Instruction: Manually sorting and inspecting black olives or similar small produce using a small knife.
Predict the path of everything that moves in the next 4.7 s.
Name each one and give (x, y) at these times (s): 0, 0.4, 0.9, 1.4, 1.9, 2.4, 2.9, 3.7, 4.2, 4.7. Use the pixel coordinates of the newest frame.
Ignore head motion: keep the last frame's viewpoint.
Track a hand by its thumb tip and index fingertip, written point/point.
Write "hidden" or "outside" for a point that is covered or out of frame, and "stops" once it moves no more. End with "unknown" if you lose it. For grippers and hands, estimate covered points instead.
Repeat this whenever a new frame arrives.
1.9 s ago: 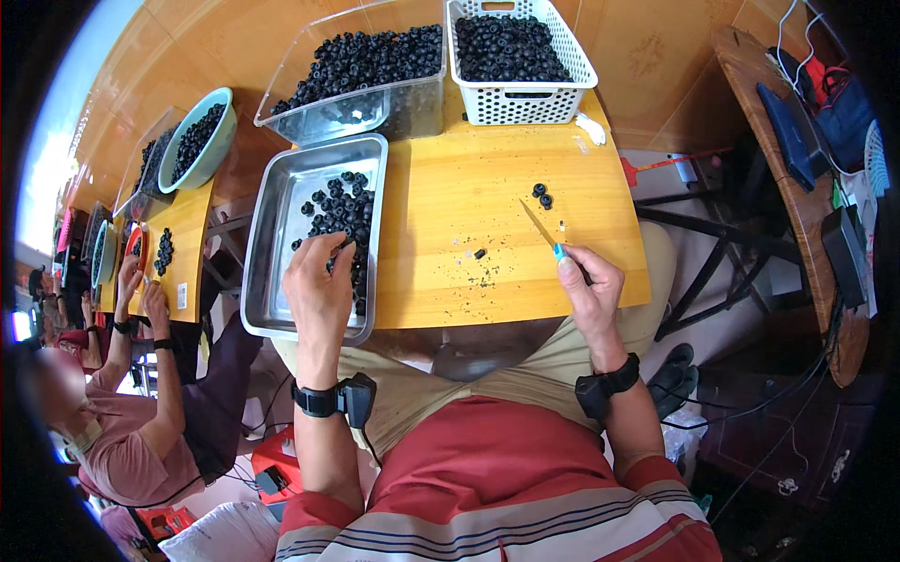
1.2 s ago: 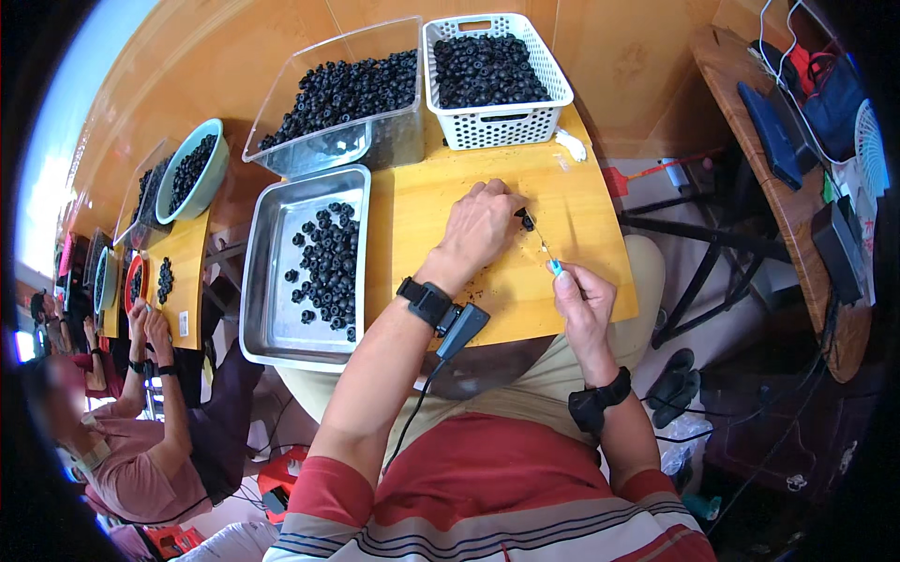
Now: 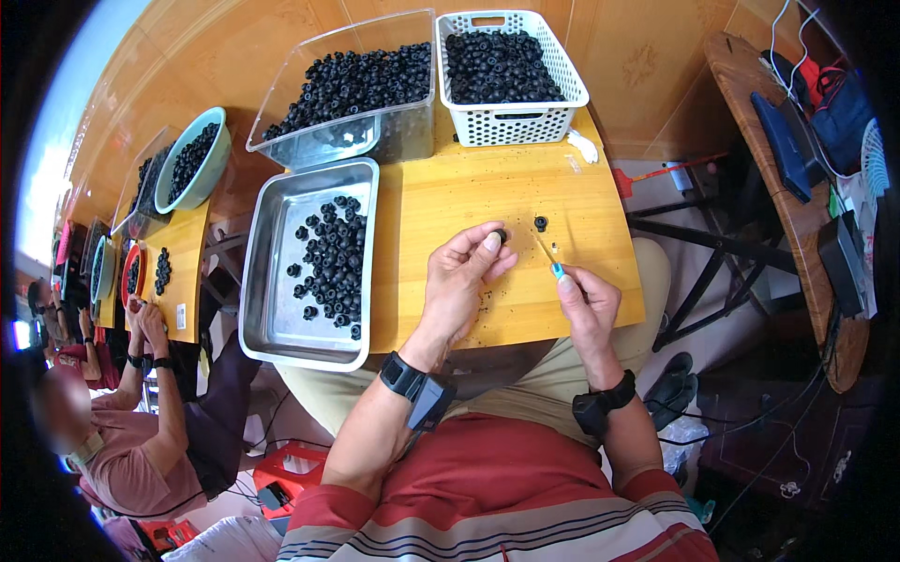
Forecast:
small knife with blue handle: (557, 270) (542, 278) (532, 284) (540, 273) (529, 297) (530, 298) (542, 279) (574, 265) (581, 265) (562, 268)
small black olive-like piece: (499, 236) (499, 250) (496, 255) (489, 270) (482, 271) (482, 274) (396, 282) hidden hidden hidden
small black olive-like piece: (540, 222) (540, 222) (540, 222) (540, 222) (540, 222) (540, 222) (540, 222) (540, 222) (544, 226) (519, 248)
left hand: (492, 240)/(501, 225) (486, 249)/(500, 237) (482, 257)/(495, 253) (475, 265)/(487, 267) (468, 267)/(481, 264) (468, 272)/(482, 267) (392, 286)/(389, 277) (529, 237)/(518, 221) (543, 237)/(538, 225) (512, 250)/(518, 238)
right hand: (560, 278)/(552, 274) (542, 286)/(540, 277) (533, 294)/(535, 280) (544, 283)/(542, 274) (533, 307)/(533, 287) (532, 307)/(534, 288) (543, 290)/(542, 279) (578, 273)/(563, 267) (585, 273)/(567, 267) (568, 277)/(558, 270)

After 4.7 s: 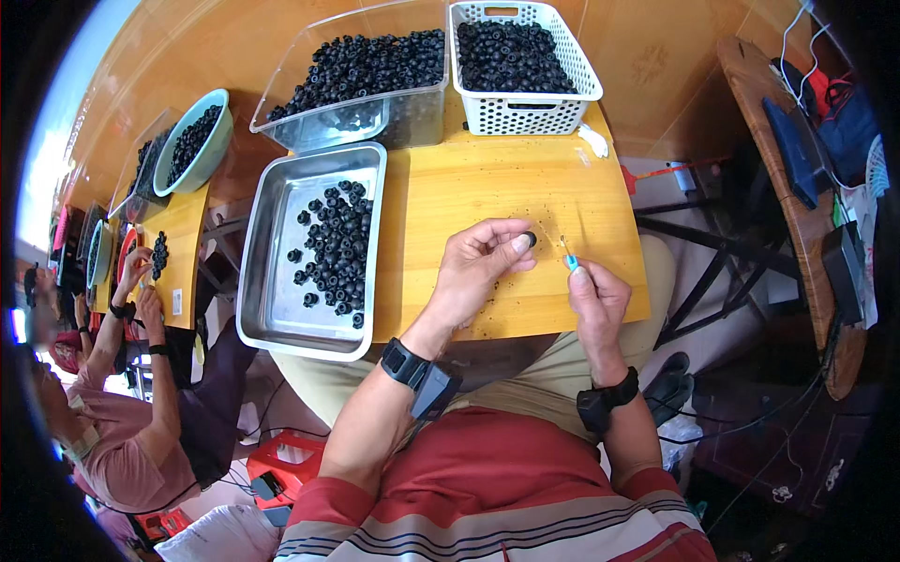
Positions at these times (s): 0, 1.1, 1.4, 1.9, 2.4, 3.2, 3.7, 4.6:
small knife with blue handle: (571, 261) (545, 275) (550, 274) (545, 285) (538, 269) (525, 245) stops
stainless steel tray: (312, 251) (312, 251) (312, 251) (312, 251) (312, 251) (312, 251) (312, 251) (346, 250)
small black olive-like piece: (529, 239) (510, 259) (505, 256) (505, 261) (508, 280) (463, 294) (388, 272) hidden
batch of black olive-like pieces: (335, 249) (335, 249) (335, 249) (335, 249) (335, 249) (335, 249) (335, 249) (372, 242)
left hand: (521, 241)/(527, 229) (499, 254)/(506, 248) (492, 256)/(497, 249) (491, 262)/(495, 257) (496, 281)/(500, 272) (460, 297)/(459, 286) (389, 323)/(365, 279) (324, 384)/(330, 378)
right hand: (576, 271)/(566, 264) (547, 282)/(547, 272) (551, 284)/(549, 272) (546, 296)/(545, 278) (542, 282)/(542, 265) (474, 318)/(468, 280) (398, 281)/(397, 257) (389, 190)/(381, 163)

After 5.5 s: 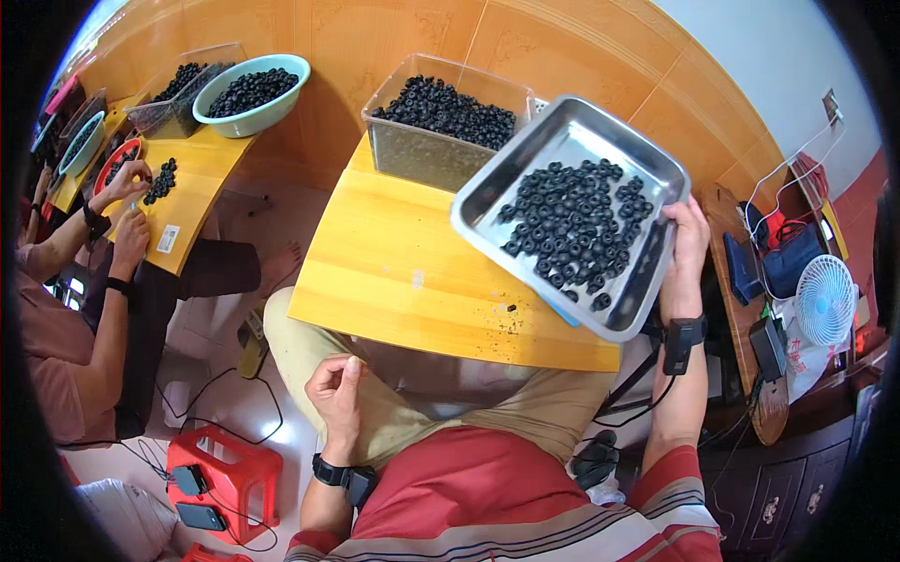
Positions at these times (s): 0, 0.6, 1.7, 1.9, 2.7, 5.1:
stainless steel tray: (572, 215) (654, 175) (638, 140) (637, 140) (634, 138) (639, 107)
batch of black olive-like pieces: (574, 225) (635, 182) (600, 153) (598, 154) (593, 154) (558, 146)
left hand: (354, 360)/(356, 366) (371, 362)/(370, 365) (379, 355)/(377, 359) stops
right hand: (668, 210)/(667, 186) (715, 185)/(717, 177) (690, 125)/(694, 114) (690, 124)/(696, 114) (685, 120)/(691, 105) (678, 98)/(693, 67)

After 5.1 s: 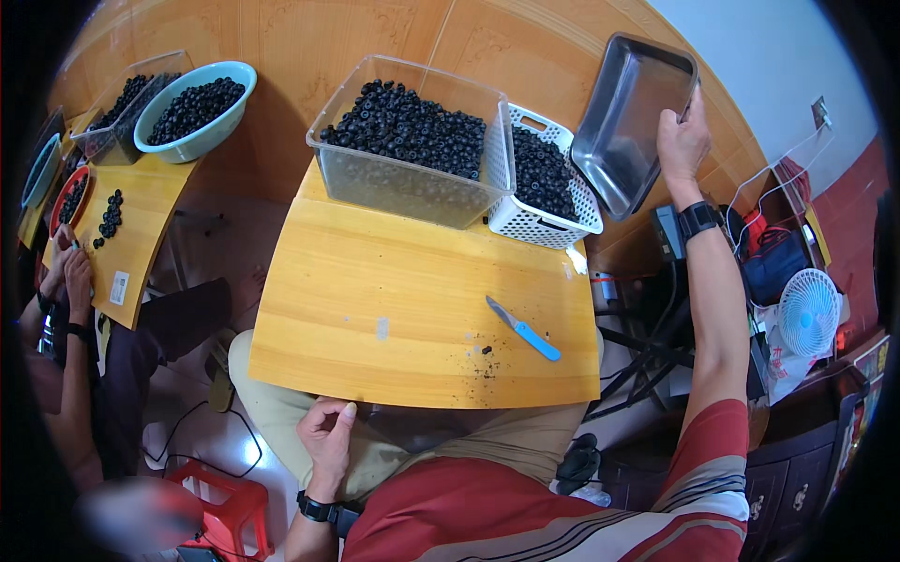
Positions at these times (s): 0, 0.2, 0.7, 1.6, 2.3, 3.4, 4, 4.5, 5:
stainless steel tray: (633, 124) (639, 128) (637, 149) (462, 72) (465, 72) (458, 98) (451, 99) (463, 99) (478, 87)
batch of black olive-like pieces: hidden hidden hidden hidden hidden hidden (403, 141) (411, 140) (425, 121)
left hand: (351, 407)/(349, 411) (351, 408)/(349, 411) (356, 410)/(352, 413) (351, 149)/(318, 126) (353, 147)/(320, 127) (349, 148)/(318, 127) stops
right hand: (673, 111)/(693, 79) (681, 116)/(703, 85) (716, 148)/(730, 126) (509, 63)/(529, 20) (511, 79)/(530, 35) (501, 102)/(505, 72) (495, 105)/(497, 78) (510, 109)/(515, 85) (529, 107)/(539, 86)

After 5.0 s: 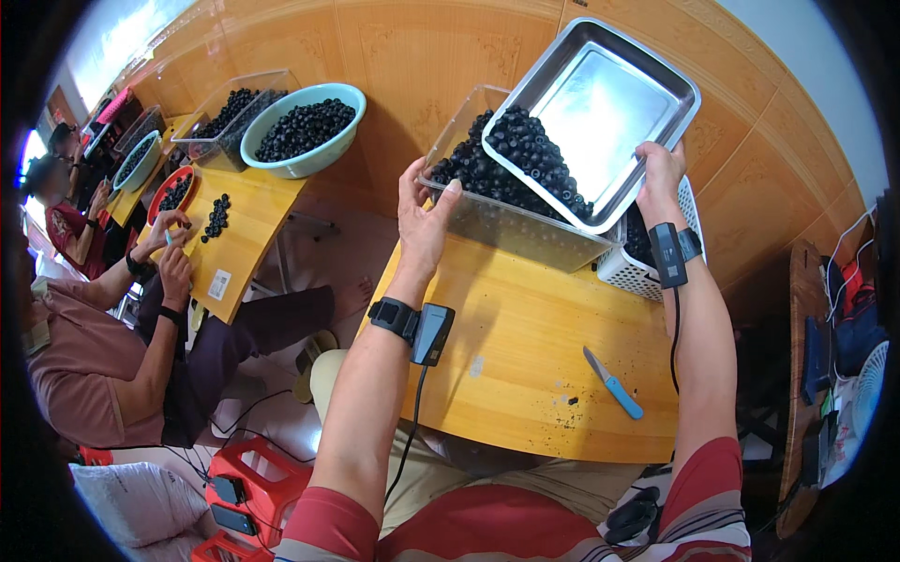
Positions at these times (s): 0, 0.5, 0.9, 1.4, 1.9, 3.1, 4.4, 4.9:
stainless steel tray: (591, 125) (606, 128) (616, 153) (625, 279) (550, 383) (517, 408) (634, 405) (639, 360)
batch of black olive-like pieces: (539, 159) (549, 152) (572, 172) (572, 325) (491, 458) (459, 470) (539, 418) (557, 376)
left hand: (457, 186)/(424, 160) (457, 186)/(425, 159) (455, 183)/(423, 159) (479, 265)/(474, 239) (388, 418)/(418, 389) (370, 423)/(400, 403) (512, 325)/(533, 333) (520, 314)/(511, 293)
right hand: (641, 149)/(651, 125) (659, 153)/(669, 135) (684, 177)/(687, 173) (704, 300)/(708, 281) (645, 397)/(634, 368) (631, 390)/(634, 362) (774, 405)/(750, 428) (752, 379)/(738, 396)

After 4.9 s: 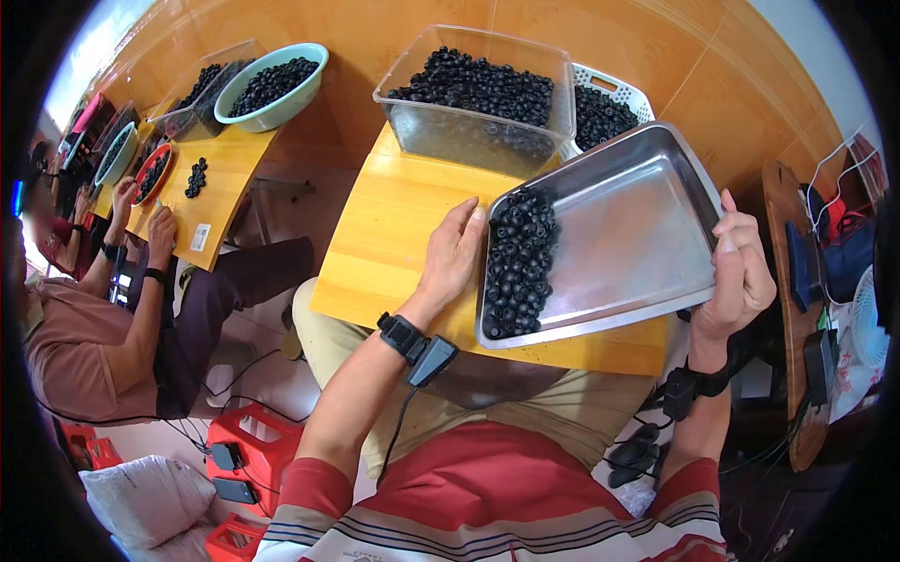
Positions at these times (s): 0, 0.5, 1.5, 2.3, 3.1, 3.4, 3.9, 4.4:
stainless steel tray: (602, 240) (587, 220) (550, 201) (521, 192) (501, 185) (494, 184) (485, 185) (474, 187)
batch of black olive-like pieces: (519, 263) (510, 250) (486, 236) (459, 239) (447, 240) (442, 245) (434, 246) (427, 253)
left hand: (479, 214)/(472, 202) (486, 194)/(477, 184) stops
right hand: (727, 244)/(716, 266) (703, 212)/(699, 241) (623, 225)/(639, 253) (590, 209)/(602, 228) (553, 206)/(578, 215) (547, 204)/(570, 207) (556, 196)/(569, 206) (530, 201)/(557, 198)

